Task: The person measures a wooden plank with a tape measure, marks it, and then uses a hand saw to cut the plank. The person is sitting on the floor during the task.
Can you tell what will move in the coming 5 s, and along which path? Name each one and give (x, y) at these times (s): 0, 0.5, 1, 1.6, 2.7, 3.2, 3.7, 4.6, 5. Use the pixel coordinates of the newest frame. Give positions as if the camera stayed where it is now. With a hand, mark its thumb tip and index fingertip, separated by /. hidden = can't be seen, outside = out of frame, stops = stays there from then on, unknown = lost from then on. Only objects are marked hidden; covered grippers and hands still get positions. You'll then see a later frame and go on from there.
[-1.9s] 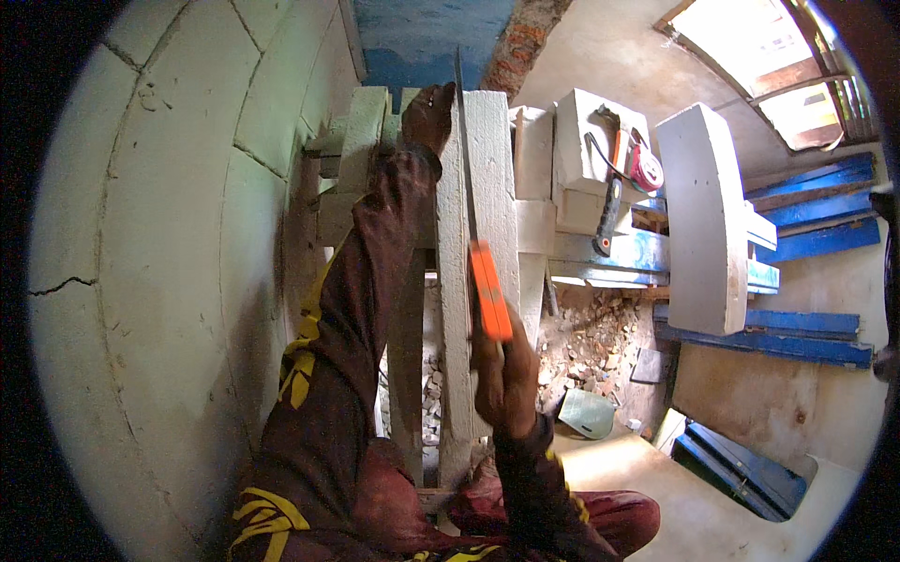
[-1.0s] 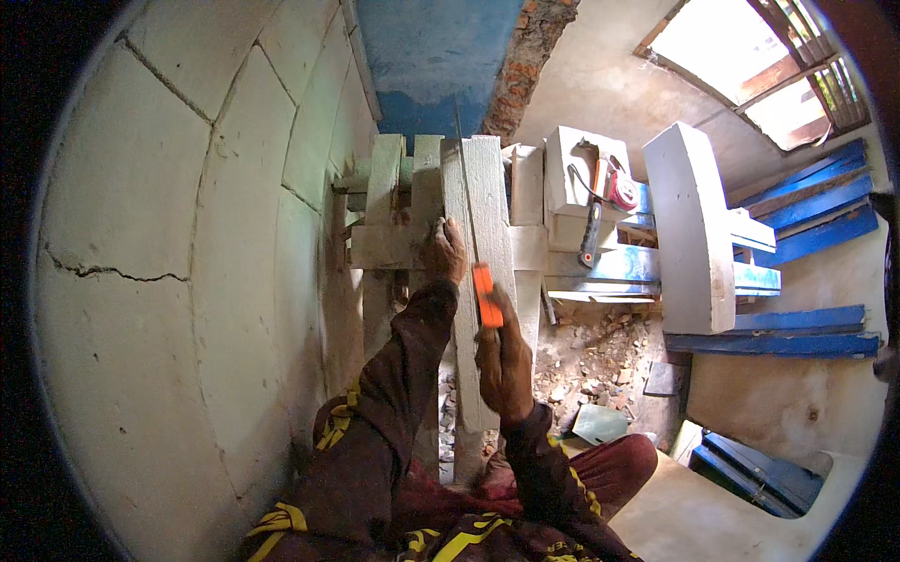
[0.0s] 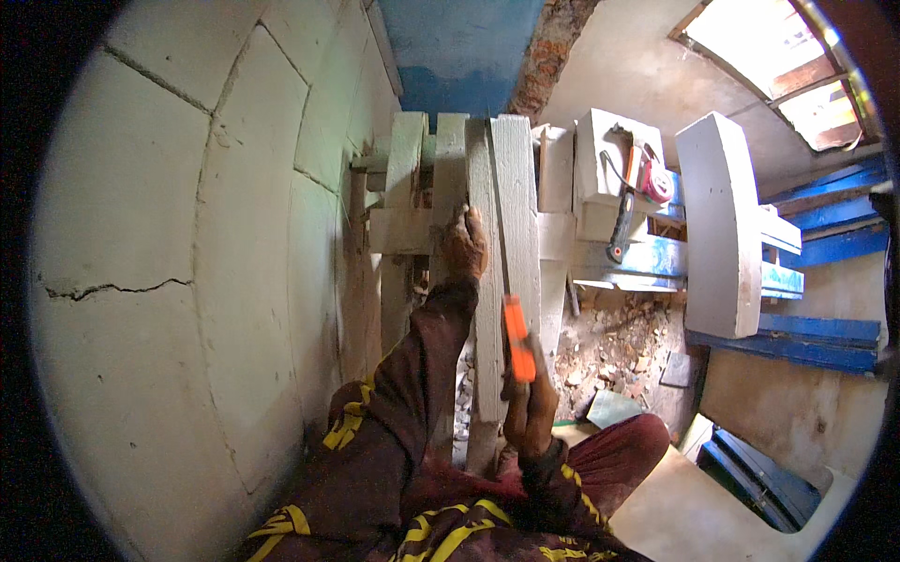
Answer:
hand saw with orange handle: (508, 274) (505, 272) (504, 208) (507, 302) (506, 263) (502, 249) (504, 253) (507, 315) (499, 271)
left hand: (470, 211)/(469, 212) (472, 214)/(470, 212) (473, 304)/(465, 287) (486, 342)/(482, 328) (481, 345)/(484, 339) stops
right hand: (515, 356)/(530, 316) (523, 343)/(533, 308) (511, 263)/(520, 230) (520, 375)/(536, 333) (527, 343)/(541, 304) (532, 321)/(538, 283) (534, 323)/(538, 287) (528, 397)/(533, 357) (521, 348)/(526, 316)

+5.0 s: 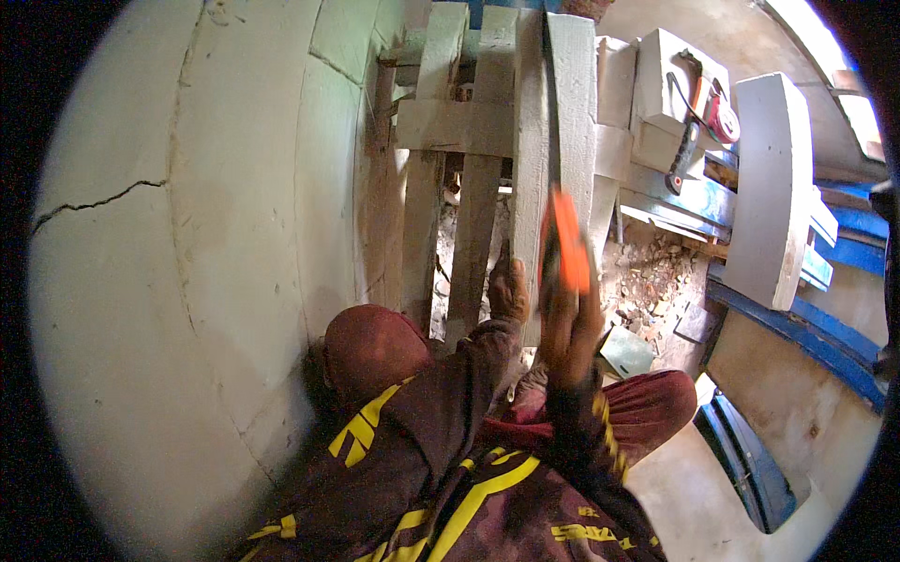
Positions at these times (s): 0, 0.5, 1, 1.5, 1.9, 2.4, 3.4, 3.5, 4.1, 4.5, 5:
hand saw with orange handle: (554, 176) (555, 183) (552, 181) (550, 176) (555, 117) (556, 100) (554, 142) (554, 173) (551, 251) (550, 194) (550, 222)
right hand: (572, 271)/(578, 234) (568, 285)/(577, 250) (570, 266)/(571, 230) (565, 273)/(573, 234) (570, 206)/(575, 174) (583, 175)/(567, 149) (568, 231)/(573, 201) (564, 267)/(573, 234) (569, 352)/(567, 309) (566, 294)/(570, 242) (562, 324)/(570, 287)

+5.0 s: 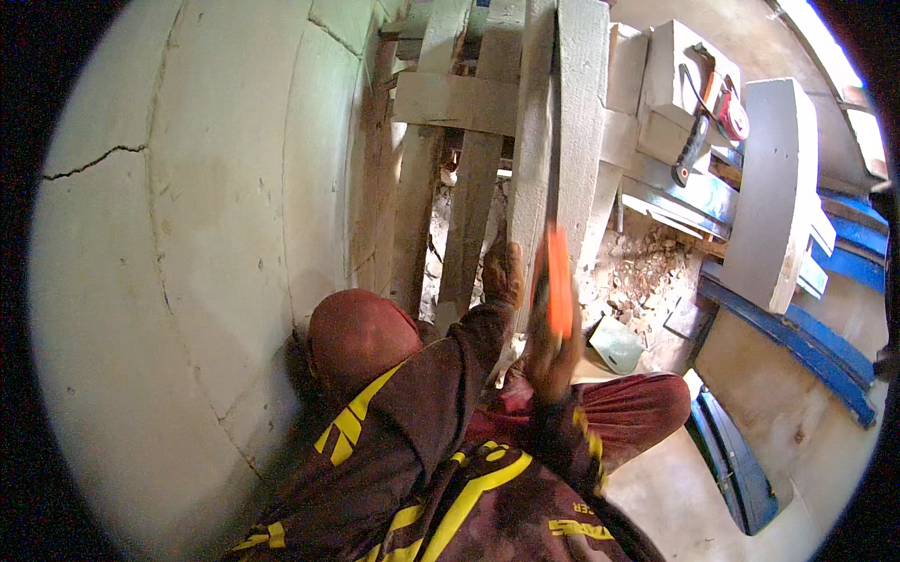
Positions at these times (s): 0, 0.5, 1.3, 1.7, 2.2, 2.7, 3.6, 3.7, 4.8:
hand saw with orange handle: (553, 204) (554, 207) (560, 93) (560, 110) (559, 111) (558, 114) (557, 180) (558, 114) (550, 213)
right hand: (561, 310)/(570, 272) (569, 308)/(563, 272) (582, 150)/(576, 123) (588, 176)/(576, 153) (585, 173)/(571, 146) (579, 186)/(570, 162) (566, 268)/(574, 238) (571, 188)/(572, 162) (557, 316)/(562, 278)

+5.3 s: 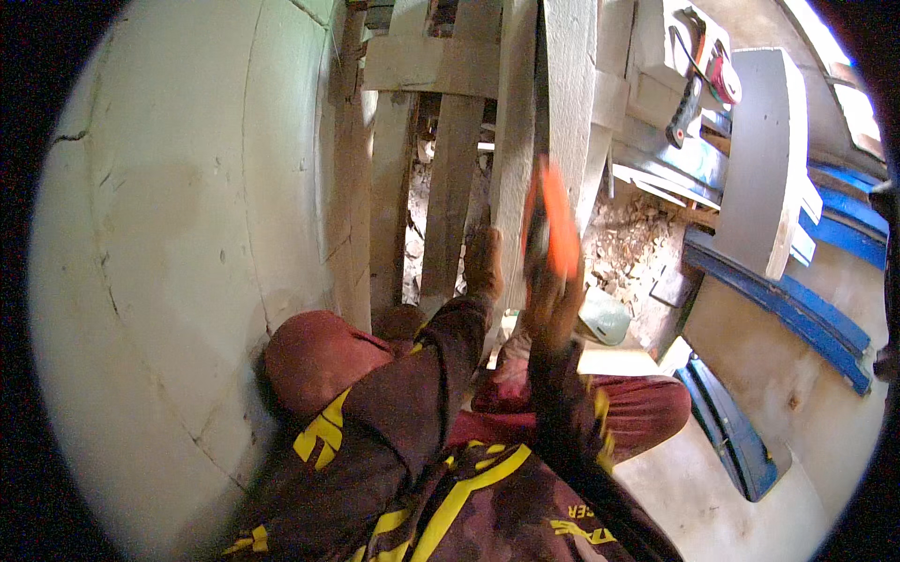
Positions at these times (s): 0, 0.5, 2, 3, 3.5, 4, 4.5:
hand saw with orange handle: (543, 150) (536, 207) (546, 137) (553, 158) (563, 255) (567, 258) (564, 263)
left hand: (497, 236)/(493, 227) (493, 234)/(494, 243) (512, 230)/(507, 221) (529, 216)/(518, 210) (530, 221)/(514, 196) (530, 228)/(511, 204) (525, 222)/(514, 210)
right hand: (557, 256)/(555, 211) (533, 325)/(539, 283) (569, 220)/(574, 171) (577, 213)/(582, 180) (587, 351)/(589, 304) (588, 353)/(593, 310) (580, 345)/(587, 307)

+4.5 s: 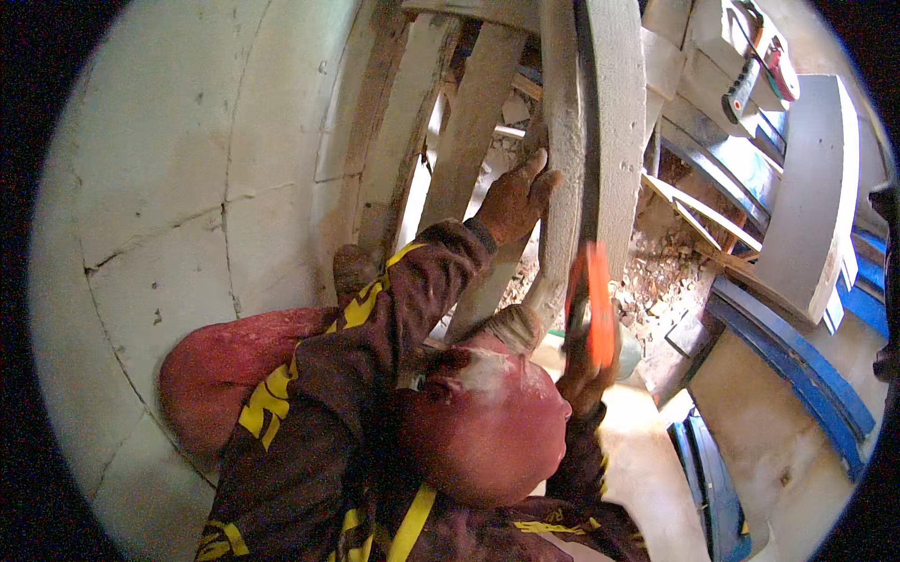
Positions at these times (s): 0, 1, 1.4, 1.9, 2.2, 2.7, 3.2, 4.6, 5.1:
hand saw with orange handle: (591, 218) (595, 221) (583, 260) (587, 252) (589, 82) (590, 86) (593, 109) stops
left hand: (552, 177)/(543, 169) (555, 180)/(541, 163) (554, 177)/(542, 158) (553, 179)/(540, 158) (551, 175)/(537, 161) (559, 177)/(543, 153) (556, 178)/(547, 154) (560, 181)/(540, 170) (562, 191)/(562, 151)
right hand: (593, 328)/(610, 284) (599, 326)/(620, 284) (583, 367)/(592, 331) (590, 349)/(597, 319) (597, 207)/(612, 176) (599, 207)/(612, 171) (610, 209)/(613, 174) (605, 222)/(613, 188) (595, 214)/(604, 184)

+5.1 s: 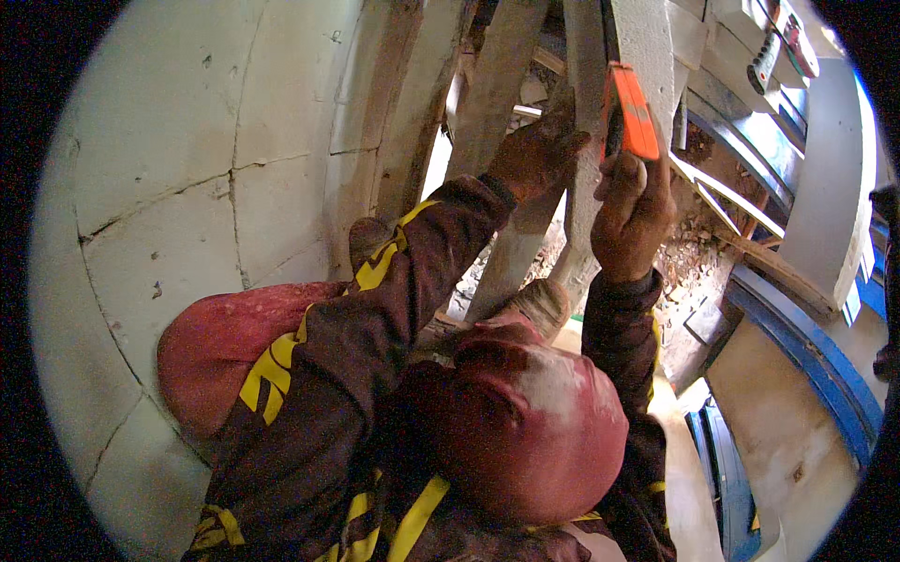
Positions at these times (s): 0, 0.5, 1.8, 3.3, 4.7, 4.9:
hand saw with orange handle: (617, 70) (616, 90) (614, 226) (609, 196) (608, 218) (597, 218)
left hand: (591, 159)/(589, 119) (583, 148)/(577, 120) (576, 148)/(565, 128) (582, 145)/(567, 117) (577, 148)/(560, 125) (579, 144)/(565, 125)
right hand: (627, 181)/(634, 151) (617, 217)/(628, 185) (605, 341)/(623, 302) (600, 320)/(619, 281) (595, 346)/(606, 325) (587, 350)/(601, 311)

